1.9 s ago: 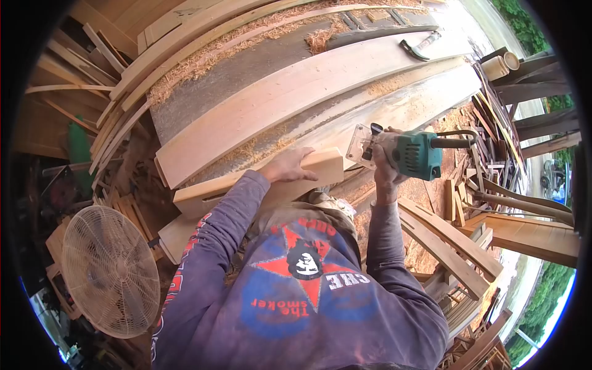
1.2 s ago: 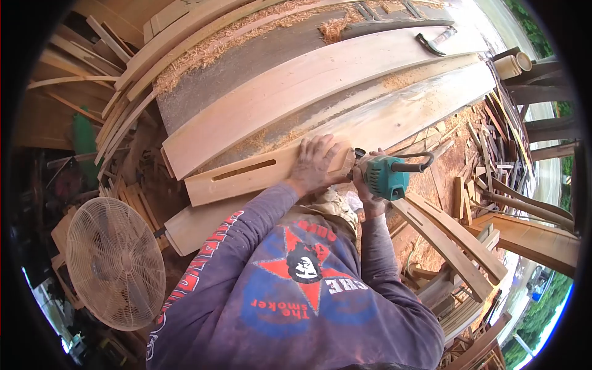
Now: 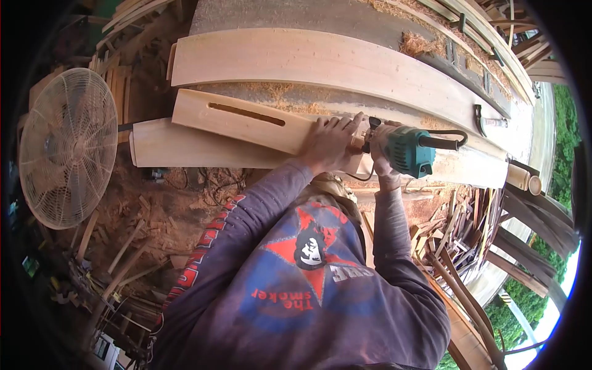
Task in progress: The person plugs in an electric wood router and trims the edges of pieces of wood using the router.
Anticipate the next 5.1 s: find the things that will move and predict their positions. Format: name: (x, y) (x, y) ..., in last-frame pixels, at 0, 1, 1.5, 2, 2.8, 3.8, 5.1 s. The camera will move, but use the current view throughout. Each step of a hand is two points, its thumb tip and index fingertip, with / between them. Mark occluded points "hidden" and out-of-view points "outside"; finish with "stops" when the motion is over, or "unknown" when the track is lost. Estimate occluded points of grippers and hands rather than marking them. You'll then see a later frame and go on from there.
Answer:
teal electric trim router: (403, 150) (377, 204) (392, 183) (399, 153) (394, 198) (296, 225) (344, 248)
slotted wooden rail piece: (270, 128) (271, 129) (272, 129) (270, 126) (287, 122) stops
left hand: (356, 152)/(359, 114) (340, 183)/(362, 156) (353, 175)/(366, 140) (354, 156)/(361, 122) (391, 210)/(410, 186) (265, 239)/(319, 226) (333, 261)/(354, 277)
right hand: (372, 142)/(378, 130) (355, 179)/(382, 177) (368, 165)/(390, 155) (375, 149)/(374, 145) (371, 197)/(392, 190) (269, 210)/(310, 199) (315, 232)/(356, 237)

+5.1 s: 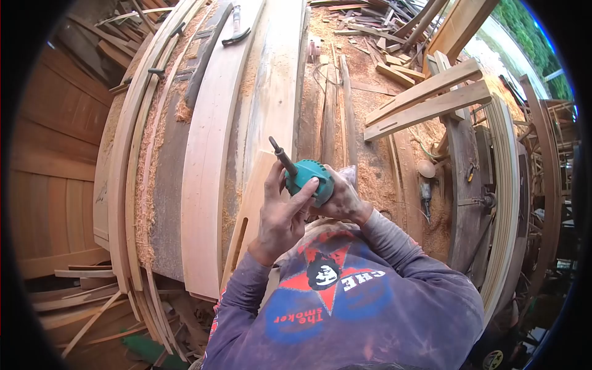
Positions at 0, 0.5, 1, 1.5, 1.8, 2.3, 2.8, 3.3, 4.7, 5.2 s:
teal electric trim router: (310, 184) (323, 208) (346, 160) (385, 154) (380, 163) (348, 230) (323, 292) hidden (371, 330) (364, 356)
slotted wooden rail piece: (250, 213) (250, 213) (254, 228) (297, 244) (328, 287) (368, 352) (387, 349) outside outside outside
left hand: (312, 197)/(318, 180) (313, 218)/(317, 203) (271, 239)/(233, 230) (330, 265)/(303, 266) (346, 307)/(343, 290) (378, 350)/(370, 338) (379, 341)/(379, 333) (361, 360)/(363, 350) (294, 349)/(293, 349) outside
right hand: (308, 205)/(310, 169) (327, 224)/(320, 190) (358, 174)/(350, 166) (395, 162)/(390, 159) (385, 175)/(380, 174) (350, 245)/(344, 240) (330, 298)/(323, 293) (317, 326)/(312, 320) (369, 333)/(369, 322) (370, 362)/(369, 352)

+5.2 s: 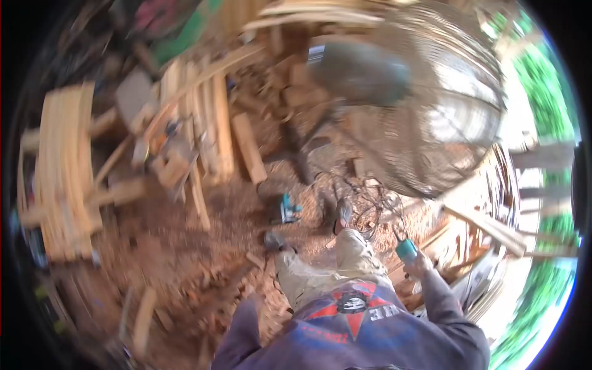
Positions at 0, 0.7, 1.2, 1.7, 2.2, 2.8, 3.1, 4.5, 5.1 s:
teal electric trim router: (408, 253) (436, 292) (421, 288) (438, 275) (443, 277) (445, 275) (443, 278) (476, 234) (502, 200)
slotted wooden rail piece: hidden (501, 245) (501, 245) (501, 245) (501, 245) (503, 247) (496, 254) (482, 130) (484, 130)
left hand: (263, 300)/(261, 300) (420, 205)/(414, 201) (442, 197)/(437, 195) (472, 215)/(468, 213) (498, 261)/(502, 253) (496, 262)/(501, 254) (491, 262)/(497, 255) (489, 132)/(484, 126) (519, 164)/(516, 161)
right hand: (407, 267)/(414, 256) (435, 295)/(429, 293) (421, 286)/(412, 290) (440, 272)/(430, 282) (449, 273)/(437, 279) (454, 270)/(441, 273) (451, 273)/(438, 279) (475, 237)/(471, 242) (503, 205)/(497, 201)

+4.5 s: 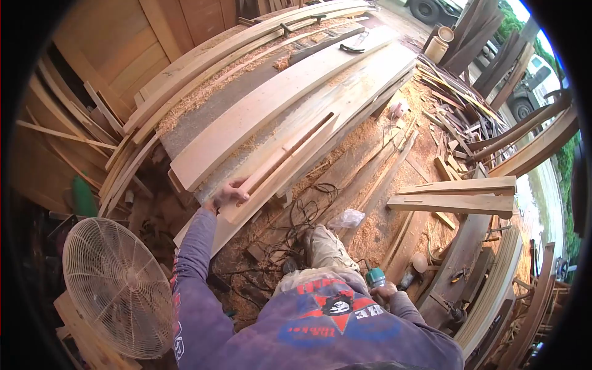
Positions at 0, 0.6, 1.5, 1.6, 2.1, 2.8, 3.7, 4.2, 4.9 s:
teal electric trim router: (377, 281) (392, 217) (246, 269) (242, 276) (246, 282) (251, 217) (230, 199) (231, 213) (233, 188)
slotted wooden rail piece: (280, 164) (283, 161) (283, 161) (283, 161) (283, 161) (283, 161) (275, 190) (274, 192) (277, 187)
left hand: (244, 198)/(255, 177) (346, 178)/(345, 171) (231, 264)/(232, 248) (213, 275)/(222, 263) (231, 295)/(248, 273) (216, 213)/(216, 193) (238, 223)/(229, 202) stops
right hand: (370, 292)/(377, 291) (392, 230)/(383, 226) (234, 273)/(238, 255) (235, 273)/(240, 255) (230, 276)/(246, 261) (229, 213)/(238, 206) (221, 195)/(226, 191) (220, 208)/(226, 204) (224, 185)/(229, 184)

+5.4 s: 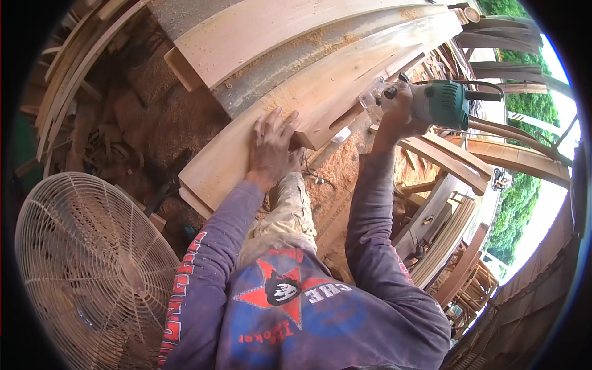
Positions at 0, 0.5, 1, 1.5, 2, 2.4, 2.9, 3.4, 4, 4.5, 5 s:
teal electric trim router: (432, 104) (441, 88) (453, 78) (464, 68) (468, 61) (470, 60) (464, 70) (462, 76) (470, 59) (470, 53) (465, 39)
slotted wooden rail piece: (356, 102) (399, 75) (395, 68) (430, 70) (425, 67) (427, 66) (448, 75) (449, 72) (421, 64) (419, 61) (429, 61)
left hand: (300, 150)/(299, 115) (315, 147)/(312, 114) (317, 141)/(316, 114) (317, 144)/(322, 117) (319, 142)/(321, 118) (318, 141)/(324, 118) (316, 143)/(321, 119) (313, 144)/(319, 118) (315, 143)/(314, 119) (313, 144)/(312, 120) (327, 144)/(327, 120)
right hand: (406, 87)/(417, 84) (418, 74)/(431, 77) (433, 64)/(438, 66) (447, 55)/(454, 60) (452, 49)/(462, 56) (453, 47)/(462, 54) (445, 58)/(452, 60) (446, 63)/(451, 63) (453, 49)/(456, 50) (452, 42)/(454, 43) (448, 31)/(453, 33)

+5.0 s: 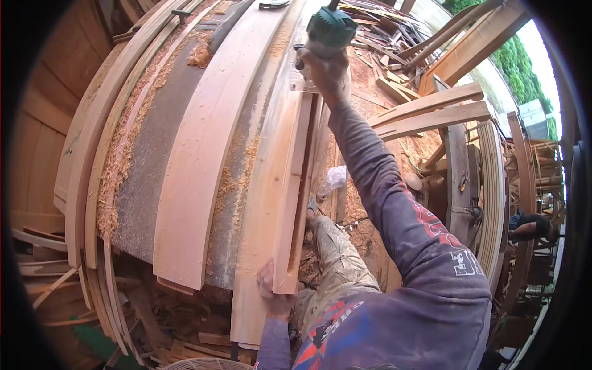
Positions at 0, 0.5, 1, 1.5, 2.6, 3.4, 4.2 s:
teal electric trim router: (327, 35) (314, 40) (323, 37) (326, 44) (299, 222) (289, 305) (290, 318)
slotted wooden rail piece: (294, 181) (296, 183) (293, 185) (296, 182) (286, 249) (277, 264) (281, 272)
left hand: (299, 276)/(282, 266) (290, 276)/(276, 264) (288, 273)/(276, 265) (290, 274)/(275, 264) (292, 277)/(265, 266) (286, 276)/(262, 267) (274, 285)/(265, 277)
right hand: (304, 52)/(312, 44) (290, 60)/(301, 46) (299, 52)/(304, 45) (301, 63)/(303, 56) (270, 244)/(271, 218) (269, 314)/(254, 294) (273, 325)/(255, 303)

